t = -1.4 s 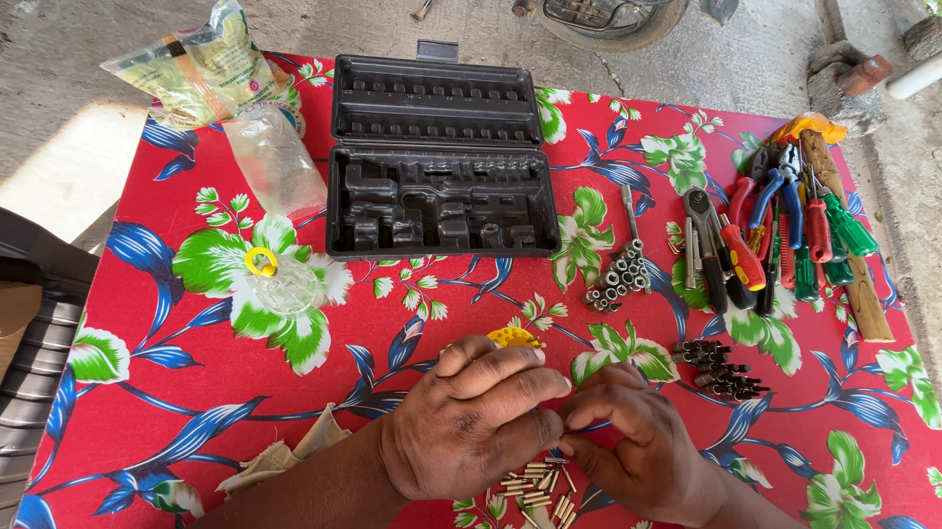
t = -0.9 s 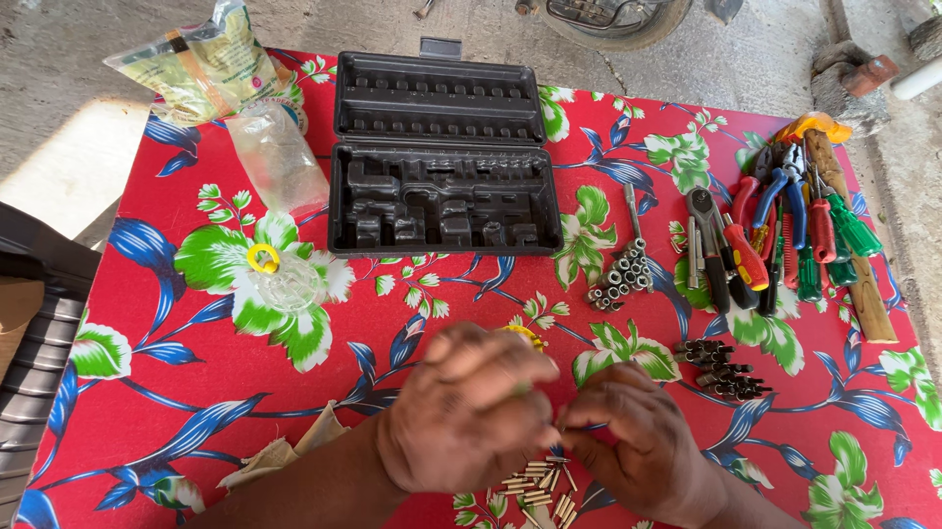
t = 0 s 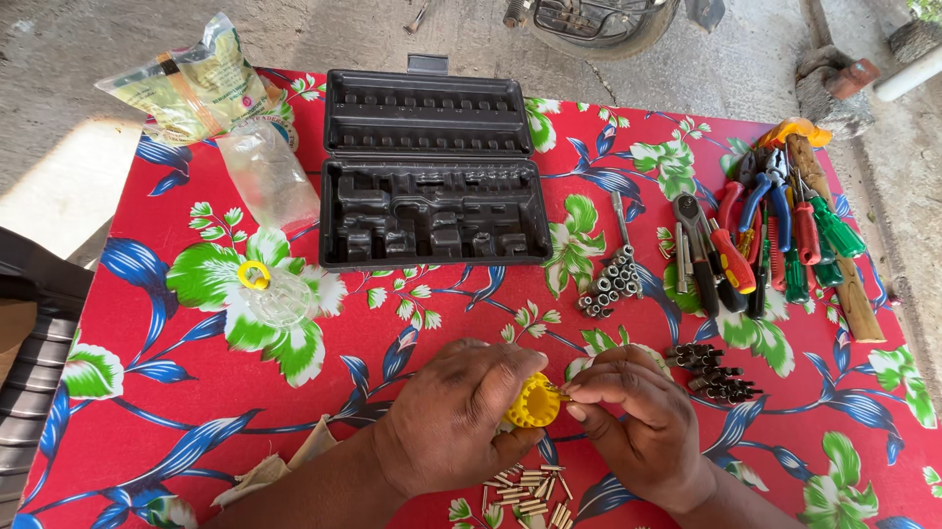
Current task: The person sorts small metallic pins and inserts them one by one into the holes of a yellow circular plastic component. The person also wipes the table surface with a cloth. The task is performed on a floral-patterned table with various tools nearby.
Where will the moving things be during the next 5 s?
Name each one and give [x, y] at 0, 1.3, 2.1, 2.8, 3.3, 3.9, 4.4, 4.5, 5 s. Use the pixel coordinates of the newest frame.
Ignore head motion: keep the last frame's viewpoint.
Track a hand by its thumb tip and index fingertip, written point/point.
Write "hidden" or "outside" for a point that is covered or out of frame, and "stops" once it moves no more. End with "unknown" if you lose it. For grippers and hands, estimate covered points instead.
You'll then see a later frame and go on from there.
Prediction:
yellow cylindrical bit holder: [533, 401] [501, 355] [500, 350] [501, 353] [506, 368] [527, 383] [533, 385] [532, 386] [522, 374]
left hand: [538, 434]/[538, 354] [521, 386]/[491, 312] [520, 384]/[488, 306] [521, 384]/[491, 308] [522, 398]/[500, 321] [535, 424]/[530, 338] [538, 425]/[532, 342] [539, 426]/[534, 343] [535, 410]/[517, 327]
right hand: [567, 403]/[575, 388] [545, 462]/[535, 438] [520, 512]/[502, 468] outside/[488, 526] [562, 439]/[555, 435] [574, 391]/[581, 379] [568, 394]/[578, 377] [568, 394]/[579, 377] [567, 407]/[577, 397]

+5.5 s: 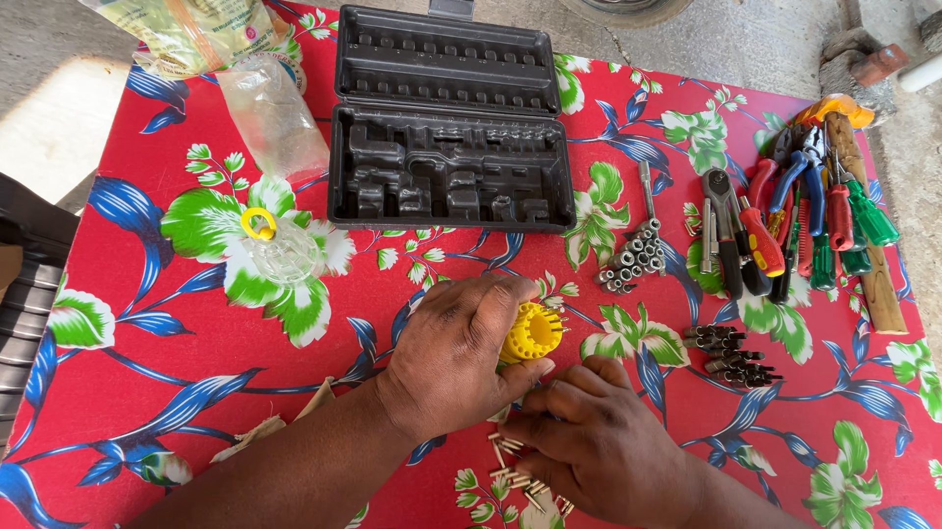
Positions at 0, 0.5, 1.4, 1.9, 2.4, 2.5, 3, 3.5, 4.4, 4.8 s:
yellow cylindrical bit holder: [531, 332] [532, 333] [528, 329] [525, 329] [526, 330] [526, 330] [523, 331] [523, 331] [544, 373] [548, 374]
small metal bit: hidden hidden hidden hidden hidden hidden [572, 443] [574, 444] [579, 373] [578, 368]
left hand: [546, 369]/[528, 286] [546, 371]/[528, 285] [543, 366]/[526, 287] [541, 365]/[524, 286] [541, 365]/[522, 287] [541, 365]/[522, 287] [539, 366]/[522, 288] [536, 365]/[520, 290] [545, 413]/[558, 341] [547, 431]/[561, 342]
right hand: [515, 474]/[504, 434] [520, 464]/[527, 450] [597, 450]/[567, 440] [594, 464]/[560, 443] [584, 464]/[559, 438] [585, 462]/[564, 438] [587, 460]/[594, 447] [594, 452]/[584, 439] [585, 387]/[598, 375] [579, 386]/[595, 372]

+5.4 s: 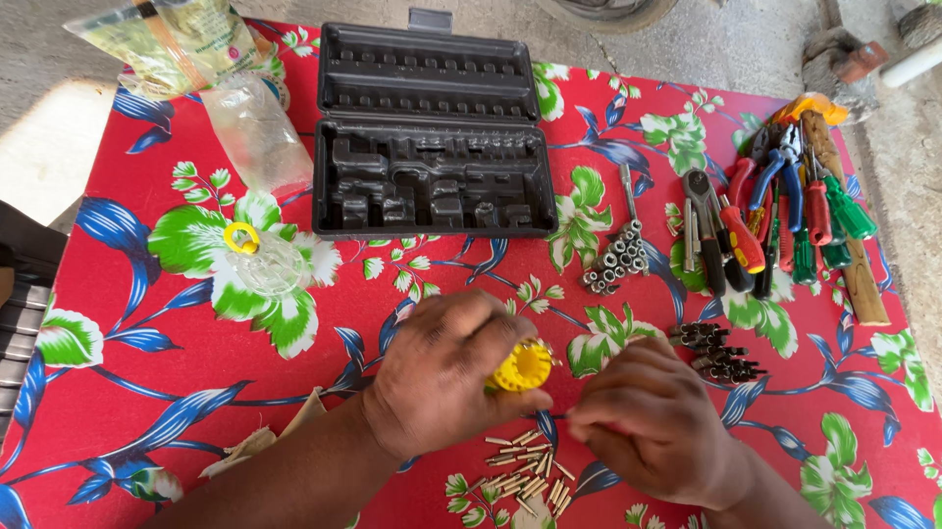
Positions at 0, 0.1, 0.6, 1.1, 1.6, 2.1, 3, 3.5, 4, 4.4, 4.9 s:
yellow cylindrical bit holder: [521, 366] [514, 360] [510, 354] [509, 352] [509, 350] [503, 344] [537, 378] [542, 381] [540, 380] [532, 371] [513, 351]
small metal bit: [564, 470] [564, 470] [563, 467] [563, 465] [565, 448] [569, 450] [578, 377] [573, 371] hidden hidden hidden
left hand: [538, 414]/[525, 330] [533, 408]/[520, 323] [530, 406]/[515, 319] [531, 404]/[515, 316] [532, 400]/[513, 313] [530, 386]/[509, 304] [530, 418]/[543, 348] [539, 428]/[546, 351] [542, 429]/[541, 346] [543, 424]/[532, 339] [534, 395]/[512, 313]
right hand: [570, 430]/[579, 418] [570, 454]/[567, 444] [572, 493]/[565, 479] [569, 491]/[569, 467] [579, 470]/[573, 452] [589, 464]/[594, 450] [590, 386]/[593, 377] [579, 385]/[588, 375] [582, 384]/[597, 366] [584, 389]/[588, 374] [533, 455]/[522, 433]

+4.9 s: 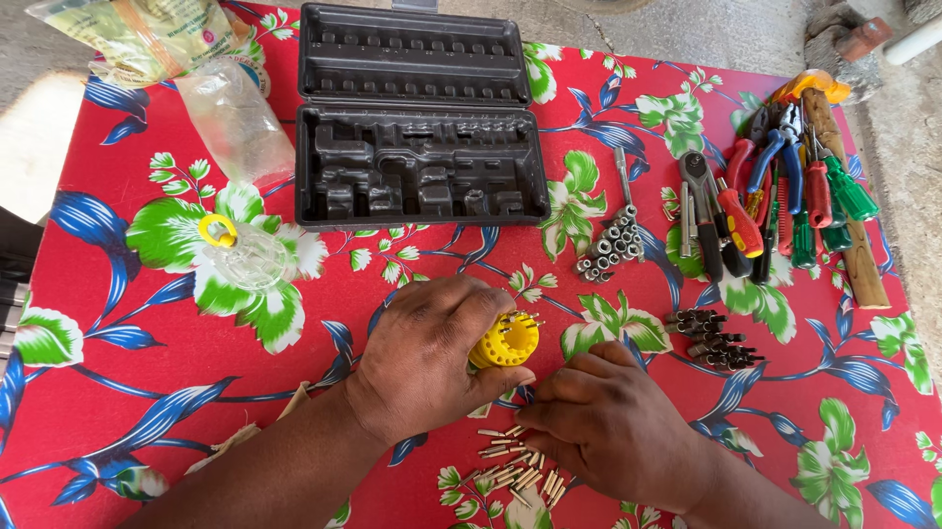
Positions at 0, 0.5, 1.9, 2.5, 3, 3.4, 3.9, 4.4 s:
yellow cylindrical bit holder: [506, 341] [508, 339] [507, 342] [531, 366] [534, 367] [534, 365] [512, 341] [512, 341]
small metal bit: hidden hidden [560, 392] [569, 367] [570, 368] [568, 363] hidden hidden
left hand: [528, 385]/[506, 302] [529, 388]/[507, 303] [525, 388]/[510, 307] [529, 414]/[535, 336] [532, 419]/[540, 337] [534, 416]/[536, 333] [533, 391]/[513, 308] [533, 392]/[515, 306]
right hand: [528, 445]/[517, 423] [527, 456]/[532, 443] [574, 402]/[579, 396] [571, 374]/[587, 358] [568, 377]/[592, 353] [566, 380]/[594, 358] [536, 441]/[521, 423] [529, 455]/[522, 426]

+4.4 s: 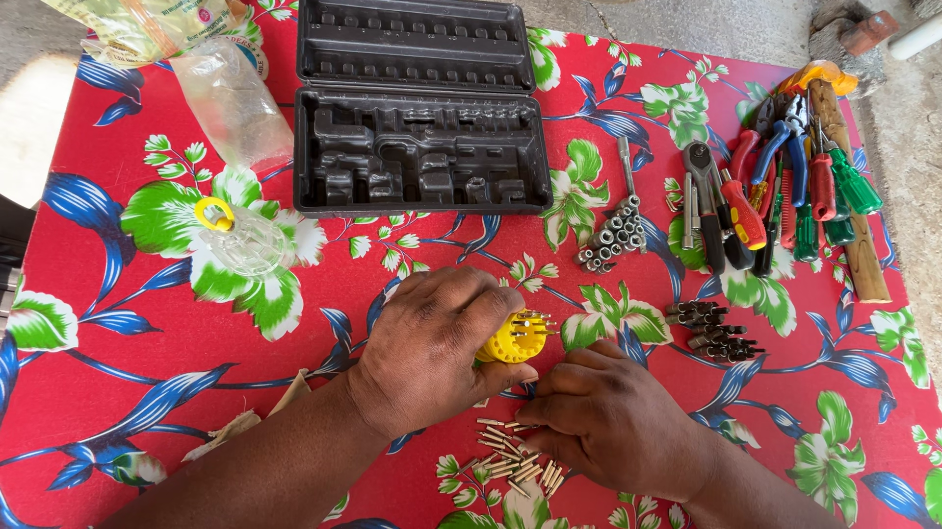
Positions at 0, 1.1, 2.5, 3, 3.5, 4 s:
yellow cylindrical bit holder: [514, 336] [526, 353] [532, 363] [511, 336] [510, 331] [507, 328]
small metal bit: [515, 425] [573, 371] [565, 370] hidden hidden hidden
left hand: [534, 388]/[517, 301] [528, 404]/[532, 326] [531, 409]/[538, 331] [531, 382]/[511, 301] [529, 377]/[505, 294] [528, 375]/[501, 291]
right hand: [528, 451]/[521, 422] [582, 385]/[589, 379] [562, 382]/[586, 375] [541, 440]/[514, 429] [558, 427]/[518, 401] [540, 425]/[520, 398]

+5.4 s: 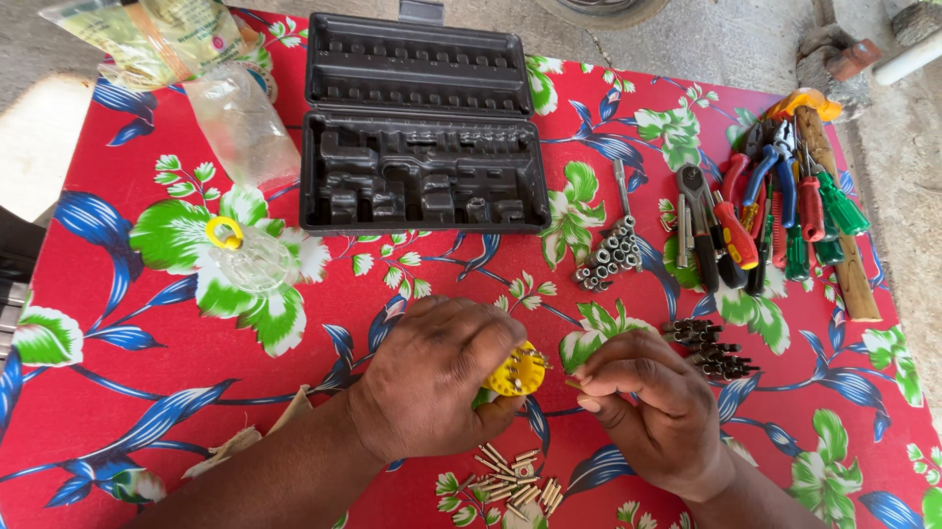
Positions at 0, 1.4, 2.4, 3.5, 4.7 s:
yellow cylindrical bit holder: [515, 370] [522, 363] [513, 351] [520, 365] [524, 367]
small metal bit: hidden hidden [524, 433] [568, 373] [559, 370]
left hand: [509, 406]/[519, 330] [521, 409]/[521, 329] [525, 391]/[508, 319] [519, 409]/[518, 329] [521, 414]/[523, 334]
right hand: [578, 394]/[586, 382] [561, 418]/[558, 411] [537, 438]/[521, 416] [572, 380]/[584, 370] [557, 385]/[573, 369]

